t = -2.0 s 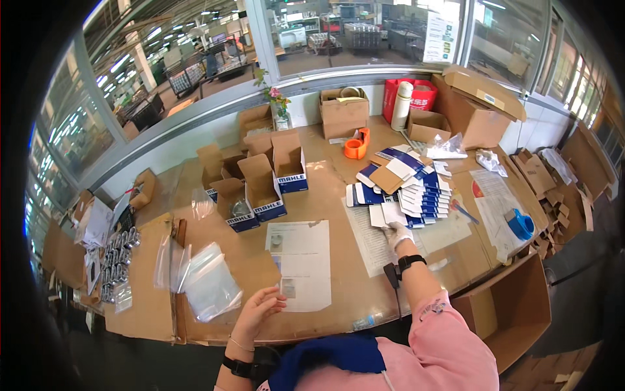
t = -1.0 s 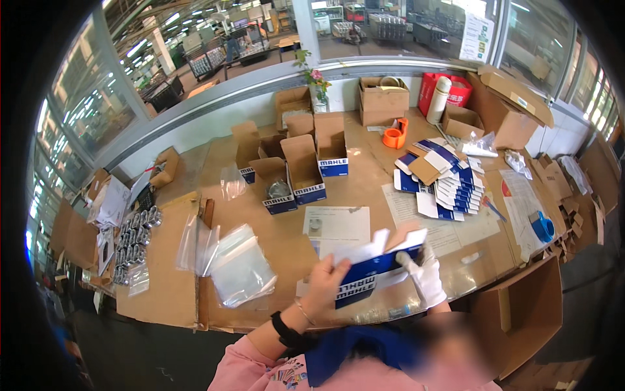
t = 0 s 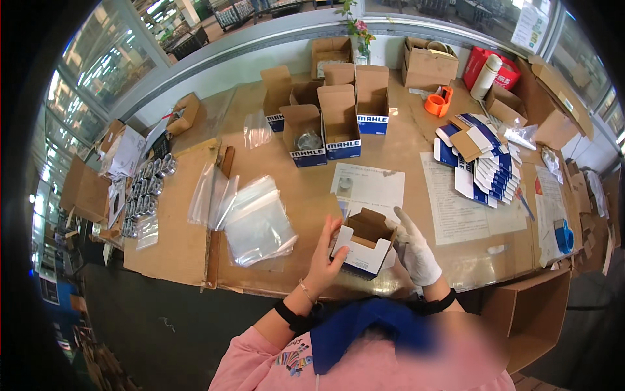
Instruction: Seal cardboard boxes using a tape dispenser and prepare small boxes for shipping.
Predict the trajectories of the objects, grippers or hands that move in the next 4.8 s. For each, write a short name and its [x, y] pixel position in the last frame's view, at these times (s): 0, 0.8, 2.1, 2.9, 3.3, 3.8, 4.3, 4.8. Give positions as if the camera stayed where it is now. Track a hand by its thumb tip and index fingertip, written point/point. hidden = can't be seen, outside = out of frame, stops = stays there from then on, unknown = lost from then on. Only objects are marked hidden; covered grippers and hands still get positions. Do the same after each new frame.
blue and white MAHLE box: [363, 244] [359, 256] [357, 258] [348, 235] [351, 219] [390, 265] [411, 287] [378, 235]
left hand: [344, 249]/[327, 218] [340, 265]/[351, 239] [343, 280]/[340, 224] [317, 199]/[339, 205] [319, 203]/[351, 215] [374, 304]/[365, 239] [388, 330]/[404, 292] [353, 280]/[329, 205]
right hand: [395, 247]/[397, 209] [377, 247]/[372, 224] [356, 253]/[374, 245] [383, 255]/[374, 248] [367, 228]/[351, 215] [398, 246]/[384, 225] [421, 247]/[403, 227] [415, 245]/[396, 222]

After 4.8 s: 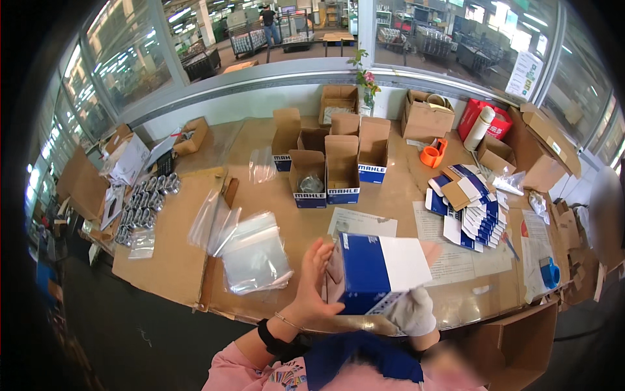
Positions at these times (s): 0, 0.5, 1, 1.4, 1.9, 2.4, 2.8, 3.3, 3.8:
blue and white MAHLE box: [376, 272] [380, 254] [386, 195] stops
blue and white MAHLE box: hidden hidden hidden [460, 206] [416, 261] [405, 279] [370, 294] [354, 298] [358, 305]
left hand: [350, 311]/[333, 243] [354, 291]/[325, 233] [318, 290]/[310, 263] [343, 295]/[343, 270] [385, 276]/[378, 231] [373, 306]/[380, 294] [354, 290]/[355, 271] [346, 297]/[335, 267] [348, 302]/[352, 291]
right hand: [407, 283]/[391, 263] [375, 278]/[372, 260] [402, 220]/[407, 205] [474, 236]/[478, 225] [459, 260]/[448, 257] [417, 268]/[434, 250] [390, 287]/[393, 260] [384, 288]/[379, 263] [361, 294]/[356, 282]

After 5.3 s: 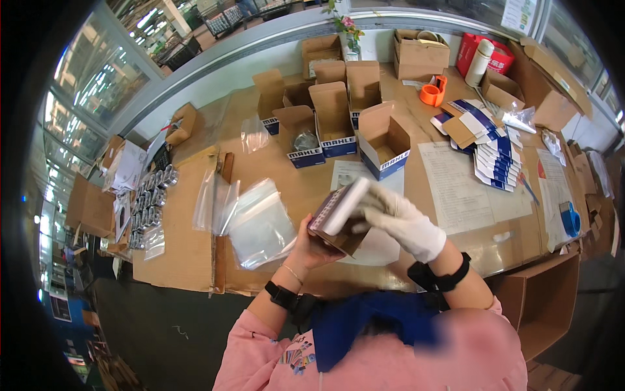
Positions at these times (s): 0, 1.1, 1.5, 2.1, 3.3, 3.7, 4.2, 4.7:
blue and white MAHLE box: [342, 217] [330, 163] stops
blue and white MAHLE box: hidden [490, 145] [491, 172] [412, 218] [381, 256] [376, 263] stops
left hand: [309, 211]/[341, 215] [336, 223]/[341, 220] [395, 249]/[397, 224] [372, 235]/[371, 229] [360, 261]/[365, 232] [360, 285]/[353, 247] [363, 295]/[352, 243] [362, 293]/[350, 235]
right hand: [368, 218]/[357, 192] [492, 167]/[491, 166] [536, 191]/[529, 185] [461, 210]/[448, 204] [391, 242]/[387, 224] [390, 253]/[377, 240] [373, 272]/[384, 253] [377, 257]/[382, 245]

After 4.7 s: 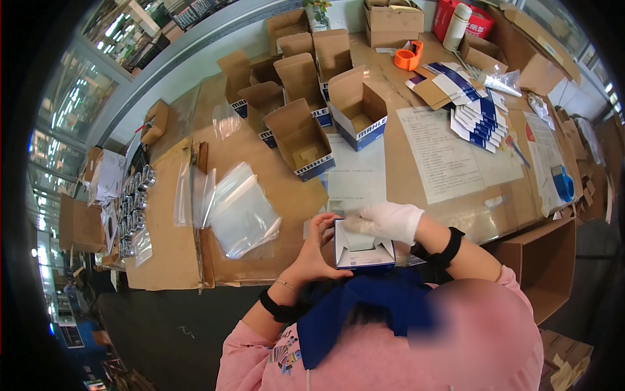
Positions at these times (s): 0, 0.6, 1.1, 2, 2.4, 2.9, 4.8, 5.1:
blue and white MAHLE box: [363, 245] [330, 203] [379, 218] [347, 139] stops
blue and white MAHLE box: hidden hidden hidden hidden [481, 102] [435, 174] [373, 236] [372, 243]
left hand: [350, 274]/[331, 213] [297, 192]/[335, 193] [324, 204]/[356, 216] [311, 183]/[329, 184] [335, 203]/[343, 201] [397, 220]/[380, 169] [358, 246]/[366, 216] [369, 267]/[348, 216]
right hand: [363, 234]/[368, 221] [374, 180]/[359, 150] [350, 231]/[338, 217] [446, 141]/[448, 133] [481, 124]/[482, 118] [483, 174]/[474, 167] [380, 228]/[372, 213] [388, 232]/[373, 219]

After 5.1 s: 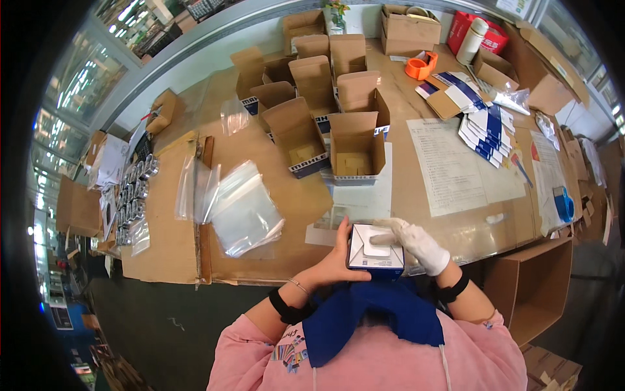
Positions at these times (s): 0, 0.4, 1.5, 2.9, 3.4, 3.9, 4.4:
blue and white MAHLE box: [375, 250] [377, 251] [388, 223] [397, 151] stops
blue and white MAHLE box: [457, 96] [457, 96] [457, 96] [457, 96] [463, 100] [464, 174] [468, 172]
left hand: [369, 273]/[351, 221] [369, 279]/[353, 213] [352, 204]/[381, 211] [326, 221]/[337, 220] [313, 222]/[324, 220] [350, 218]/[360, 219] [353, 216]/[362, 216]
right hand: [391, 240]/[376, 226] [371, 255]/[380, 233] [372, 258]/[382, 246] [451, 135]/[457, 126] [457, 125]/[454, 113] [470, 201]/[500, 188] [466, 198]/[495, 189]

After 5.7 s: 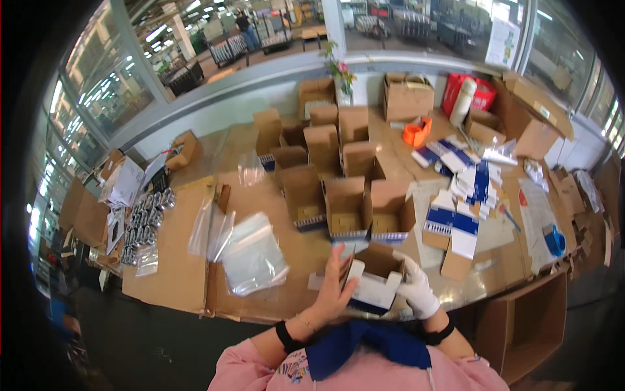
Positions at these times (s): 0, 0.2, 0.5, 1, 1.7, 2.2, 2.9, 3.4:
blue and white MAHLE box: [374, 281] [373, 283] [370, 286] [362, 289] [365, 296] [367, 297] [309, 256] [296, 231]
left hand: [354, 278]/[342, 249] [351, 283]/[347, 251] [354, 293]/[367, 274] [361, 300]/[360, 281] [353, 323]/[357, 284] [354, 325]/[347, 265] [281, 246]/[310, 245] [284, 251]/[294, 253]
right hand: [390, 283]/[392, 256] [398, 286]/[394, 256] [377, 282]/[381, 259] [372, 268]/[365, 269] [379, 287]/[367, 275] [360, 302]/[374, 284] [344, 297]/[332, 282] [430, 244]/[461, 230]

